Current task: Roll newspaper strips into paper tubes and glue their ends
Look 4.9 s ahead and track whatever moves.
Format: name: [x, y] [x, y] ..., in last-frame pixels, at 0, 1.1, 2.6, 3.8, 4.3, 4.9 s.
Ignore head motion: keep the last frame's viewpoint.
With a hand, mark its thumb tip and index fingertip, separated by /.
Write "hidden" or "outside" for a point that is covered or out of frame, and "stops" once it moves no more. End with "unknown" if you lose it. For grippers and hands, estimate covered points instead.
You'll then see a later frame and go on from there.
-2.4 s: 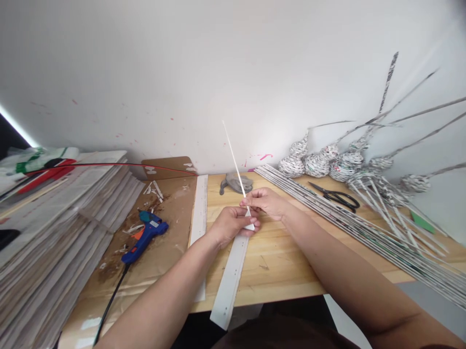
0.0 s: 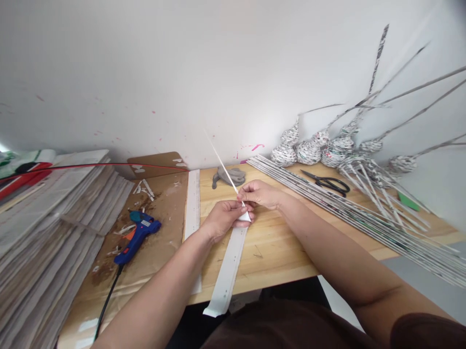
right hand: [236, 197]/[241, 202] [239, 201]/[241, 204] [238, 199]/[239, 201] [246, 166]/[247, 172] unknown

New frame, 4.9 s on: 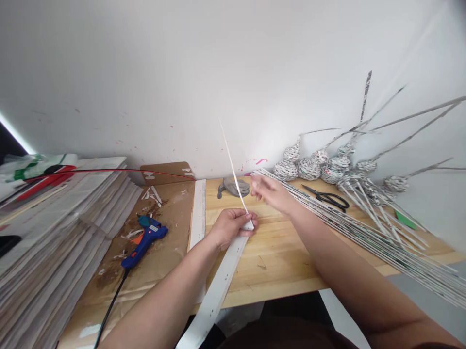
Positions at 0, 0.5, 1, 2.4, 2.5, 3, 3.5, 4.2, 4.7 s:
left hand: [255, 215]/[258, 217] [259, 219]/[262, 223] [259, 220]/[262, 224] [259, 220]/[262, 225] [259, 220]/[261, 225] [261, 222]/[263, 227] [262, 223]/[263, 227] stops
right hand: [252, 185]/[249, 182] [247, 208]/[249, 213] [247, 209]/[248, 214] [247, 208]/[253, 212] [248, 207]/[252, 211] [249, 211]/[249, 215] stops

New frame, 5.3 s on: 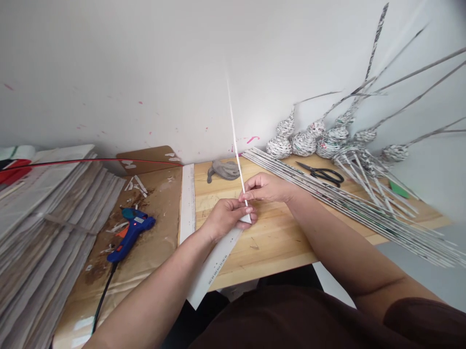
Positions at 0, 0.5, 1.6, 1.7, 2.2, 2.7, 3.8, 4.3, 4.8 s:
white newspaper strip rolled into a tube: [245, 200] [245, 194] [247, 188] [245, 186] [239, 187] [237, 178] [226, 170] [199, 173] [222, 184]
left hand: [255, 208]/[256, 213] [254, 207]/[256, 210] [260, 207]/[262, 213] [259, 210]/[261, 214] [255, 221]/[256, 223] [252, 222]/[253, 226] [244, 228]/[249, 232] [225, 241]/[233, 243] [249, 243]/[251, 247]
right hand: [244, 198]/[243, 200] [243, 199]/[244, 200] [245, 198]/[249, 198] [245, 200]/[245, 203] [242, 210]/[240, 212] [239, 209]/[242, 210] [231, 175]/[228, 171] [216, 162]/[223, 168] [235, 227]/[226, 230]

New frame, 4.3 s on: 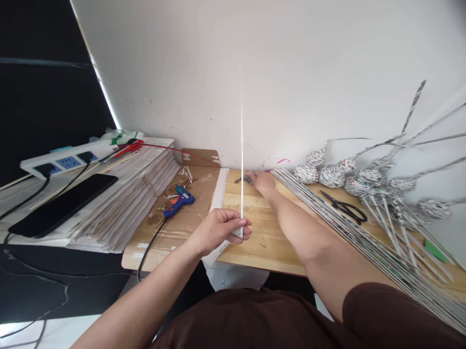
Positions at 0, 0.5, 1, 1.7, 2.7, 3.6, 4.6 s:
white newspaper strip rolled into a tube: [242, 173] [254, 184] [268, 168] [268, 163] [271, 161] [272, 162] [273, 165]
left hand: [247, 220]/[251, 226] [263, 229]/[262, 235] [266, 232]/[266, 236] [265, 234]/[265, 241] [269, 241]/[268, 248] [269, 244]/[269, 252] [270, 248]/[269, 257]
right hand: [249, 171]/[252, 178] [256, 213]/[248, 216] [259, 216]/[258, 219] [256, 223]/[260, 224] [258, 222]/[264, 225] [262, 229]/[261, 231] [262, 231]/[267, 234]

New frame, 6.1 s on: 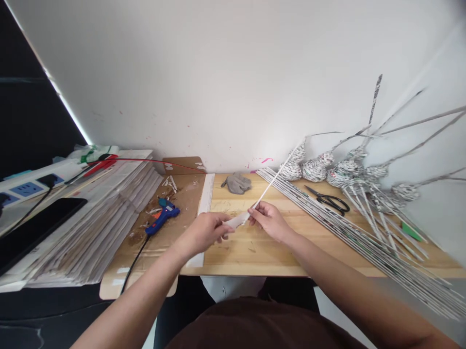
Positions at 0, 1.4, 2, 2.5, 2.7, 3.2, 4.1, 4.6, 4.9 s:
white newspaper strip rolled into a tube: [274, 180] [278, 171] [283, 187] [282, 227] [280, 233] [229, 211] [251, 210] [231, 194] [233, 197]
right hand: [248, 210]/[251, 214] [250, 210]/[250, 213] [233, 218]/[234, 218] [217, 224]/[216, 225] [222, 224]/[215, 226] [232, 213]/[229, 214] [228, 174]/[234, 172] [229, 199]/[232, 201] [231, 199]/[234, 207]

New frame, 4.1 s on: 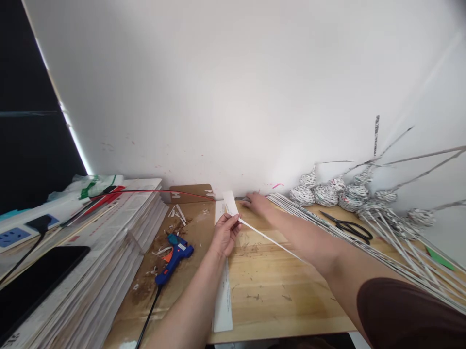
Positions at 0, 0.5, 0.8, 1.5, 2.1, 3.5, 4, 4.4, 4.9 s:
white newspaper strip rolled into a tube: [280, 246] [255, 227] [257, 230] [252, 229] [253, 228] [286, 249] [249, 226] stops
right hand: [242, 202]/[247, 199] [254, 234]/[257, 235] [258, 234]/[260, 242] [255, 232]/[254, 237] [256, 229]/[255, 236] [252, 226]/[252, 236] [251, 230]/[252, 236] stops

